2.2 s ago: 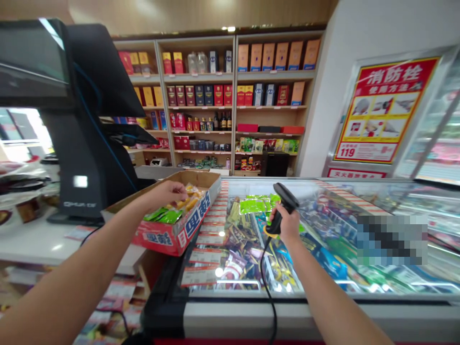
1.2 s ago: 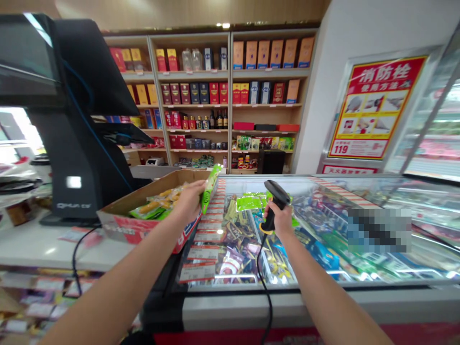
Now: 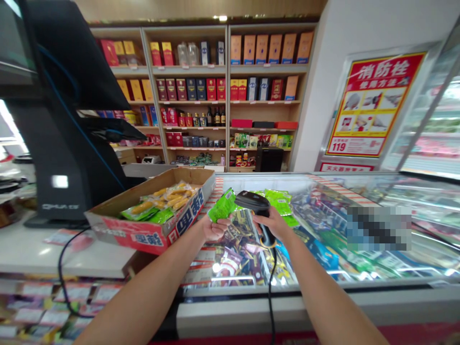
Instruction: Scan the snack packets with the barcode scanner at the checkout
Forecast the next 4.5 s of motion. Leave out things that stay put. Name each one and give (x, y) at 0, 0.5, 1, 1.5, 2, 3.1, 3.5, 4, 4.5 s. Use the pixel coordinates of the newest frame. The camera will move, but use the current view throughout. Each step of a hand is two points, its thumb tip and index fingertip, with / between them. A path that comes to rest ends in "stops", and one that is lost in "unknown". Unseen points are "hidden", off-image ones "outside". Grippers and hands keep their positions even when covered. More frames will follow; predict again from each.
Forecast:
black and yellow barcode scanner: (261, 213) (285, 197) (278, 199) (264, 208) (264, 208) (264, 208) (259, 213) (258, 213) (275, 201)
green snack packet: (223, 206) (247, 207) (246, 212) (246, 212) (246, 212) hidden hidden hidden hidden
green snack packet: hidden hidden hidden hidden (150, 210) (219, 196) (221, 203) (223, 205) (237, 210)
left hand: (228, 217)/(227, 215) (242, 200)/(241, 203) (245, 197)/(248, 199) (145, 219)/(149, 215) (147, 218)/(151, 206) (209, 190)/(207, 189) (213, 200)/(212, 200) (215, 202)/(215, 202) (229, 202)/(229, 201)
right hand: (252, 217)/(255, 223) (279, 194)/(280, 198) (271, 197)/(271, 200) (255, 206)/(255, 207) (256, 207)/(256, 208) (256, 207)/(255, 207) (249, 214)/(251, 216) (249, 216)/(253, 221) (270, 197)/(269, 199)

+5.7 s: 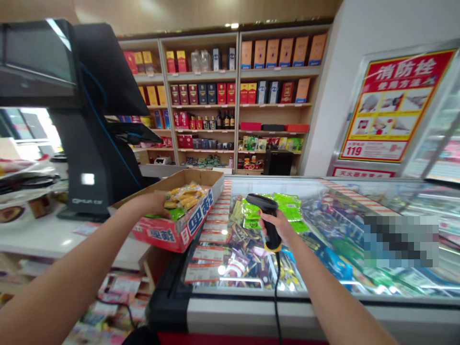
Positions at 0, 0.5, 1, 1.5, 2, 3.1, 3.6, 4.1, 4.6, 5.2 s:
black and yellow barcode scanner: (268, 217) (267, 217) (268, 216) (266, 217) (264, 220) (310, 213) (269, 209) stops
green snack packet: (175, 213) (166, 212) (194, 208) (220, 204) (217, 209) (257, 206) hidden hidden hidden hidden
green snack packet: hidden hidden hidden hidden hidden hidden (175, 215) (177, 214) (174, 209) (238, 203)
left hand: (173, 212)/(168, 209) (161, 203)/(158, 203) unknown
right hand: (260, 214)/(258, 215) (260, 214)/(258, 215) (260, 214)/(259, 215) (258, 219)/(257, 218) (255, 219)/(256, 223) (298, 205)/(303, 212) (260, 204)/(264, 211) (262, 210)/(261, 212) stops

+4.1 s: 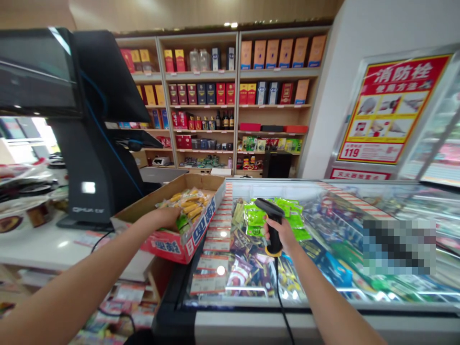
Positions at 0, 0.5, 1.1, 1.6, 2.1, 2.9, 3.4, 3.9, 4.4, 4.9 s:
black and yellow barcode scanner: (273, 221) (272, 221) (272, 221) (269, 226) (278, 219) (289, 219) (259, 221) (264, 222) stops
green snack packet: (180, 222) (178, 219) (241, 212) (237, 218) (250, 217) (262, 215) hidden hidden hidden hidden
green snack packet: hidden hidden hidden hidden hidden hidden (165, 225) (181, 214) (226, 199) (229, 211)
left hand: (178, 230)/(180, 218) (178, 216)/(173, 215) (232, 203)/(234, 206) (229, 207)/(230, 210) (241, 208)/(242, 210) (249, 198)/(249, 197) (179, 223)/(175, 220) (176, 211)/(173, 212) (232, 203)/(230, 204) (238, 220)/(233, 219)
right hand: (265, 219)/(264, 219) (264, 220)/(263, 220) (266, 219)/(264, 220) (260, 229)/(264, 233) (268, 215)/(272, 222) (279, 213)/(282, 221) (250, 218)/(251, 222) (255, 220)/(257, 222) (260, 218)/(258, 218) (255, 226)/(258, 230)

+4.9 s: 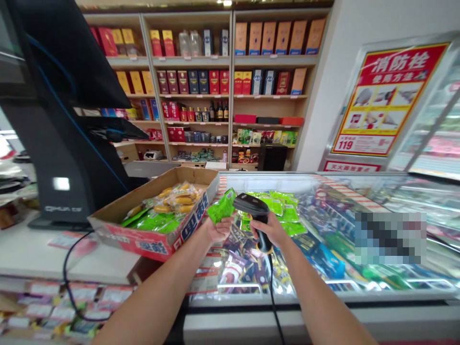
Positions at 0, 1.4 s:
black and yellow barcode scanner: (259, 216) (311, 213)
right hand: (249, 222)/(252, 225) (299, 207)/(302, 215)

